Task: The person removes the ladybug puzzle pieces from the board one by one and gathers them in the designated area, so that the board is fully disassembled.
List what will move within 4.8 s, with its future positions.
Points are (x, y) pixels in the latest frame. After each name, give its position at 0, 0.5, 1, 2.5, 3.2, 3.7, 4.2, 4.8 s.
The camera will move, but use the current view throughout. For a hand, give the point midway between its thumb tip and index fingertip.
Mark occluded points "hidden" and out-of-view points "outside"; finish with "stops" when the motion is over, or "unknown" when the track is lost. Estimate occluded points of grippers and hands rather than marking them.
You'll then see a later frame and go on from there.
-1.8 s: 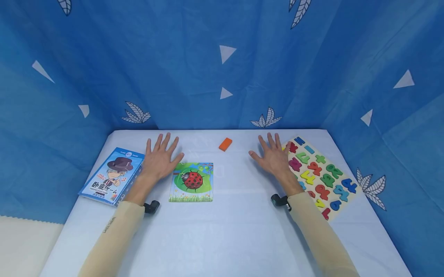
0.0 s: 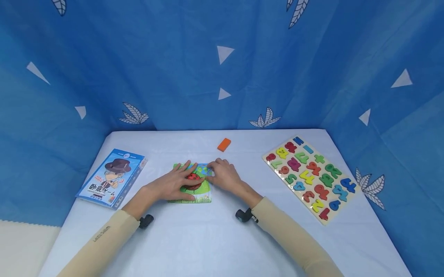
blue and green corner puzzle piece: (205, 169) (205, 169) (205, 169) (204, 169) (204, 169) (212, 168) (224, 164) (233, 164)
right hand: (206, 174) (206, 173) (206, 171) (204, 167) (206, 166) (214, 165) (225, 161) (234, 159)

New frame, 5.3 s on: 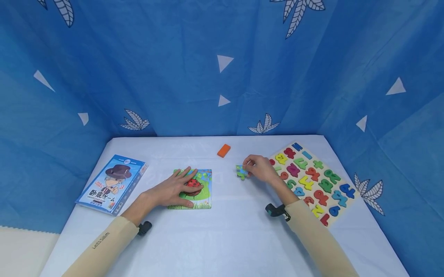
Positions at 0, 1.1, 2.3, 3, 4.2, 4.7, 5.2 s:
blue and green corner puzzle piece: (242, 171) (255, 171) stops
right hand: (243, 167) (256, 168) (257, 169) (254, 170) (253, 170) (253, 170) (236, 170)

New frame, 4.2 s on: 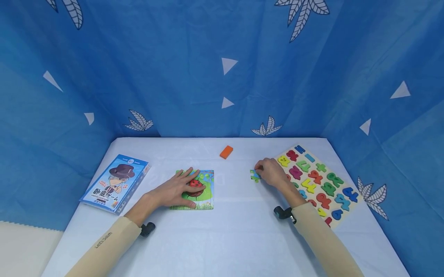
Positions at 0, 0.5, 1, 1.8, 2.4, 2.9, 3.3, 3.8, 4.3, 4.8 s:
right hand: (256, 172) (256, 172) (238, 171) (203, 181) (202, 182) (201, 181) stops

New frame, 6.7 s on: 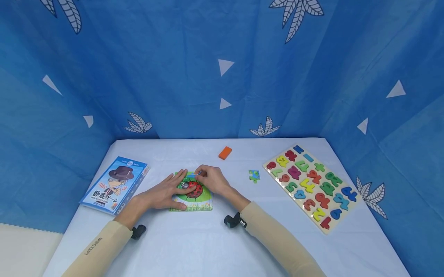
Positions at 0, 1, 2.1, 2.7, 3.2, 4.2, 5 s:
blue, green and red puzzle piece: (193, 178) (214, 178) (237, 175) (239, 174) stops
right hand: (193, 177) (217, 174) (240, 171) stops

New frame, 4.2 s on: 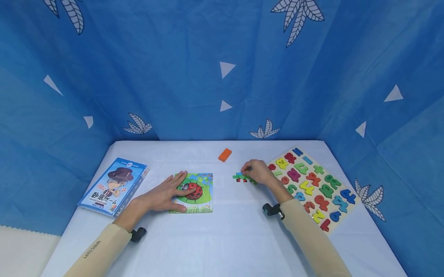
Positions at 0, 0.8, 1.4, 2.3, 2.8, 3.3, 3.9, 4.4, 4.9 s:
right hand: (242, 174) (242, 174) (242, 173) (207, 183) (187, 187) (185, 186) (184, 186) (181, 184) (181, 180)

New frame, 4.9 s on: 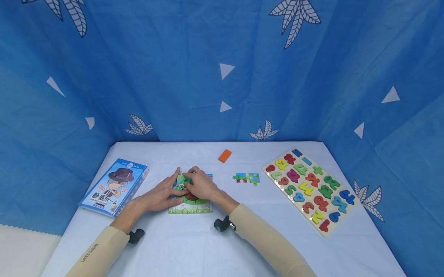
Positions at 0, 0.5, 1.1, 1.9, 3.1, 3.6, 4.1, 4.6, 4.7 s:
green puzzle piece with ladybug eyes: (182, 181) (182, 181) (180, 183) (184, 181) (226, 177) (229, 177) stops
right hand: (181, 180) (183, 179) (180, 180) (186, 179) (226, 173) stops

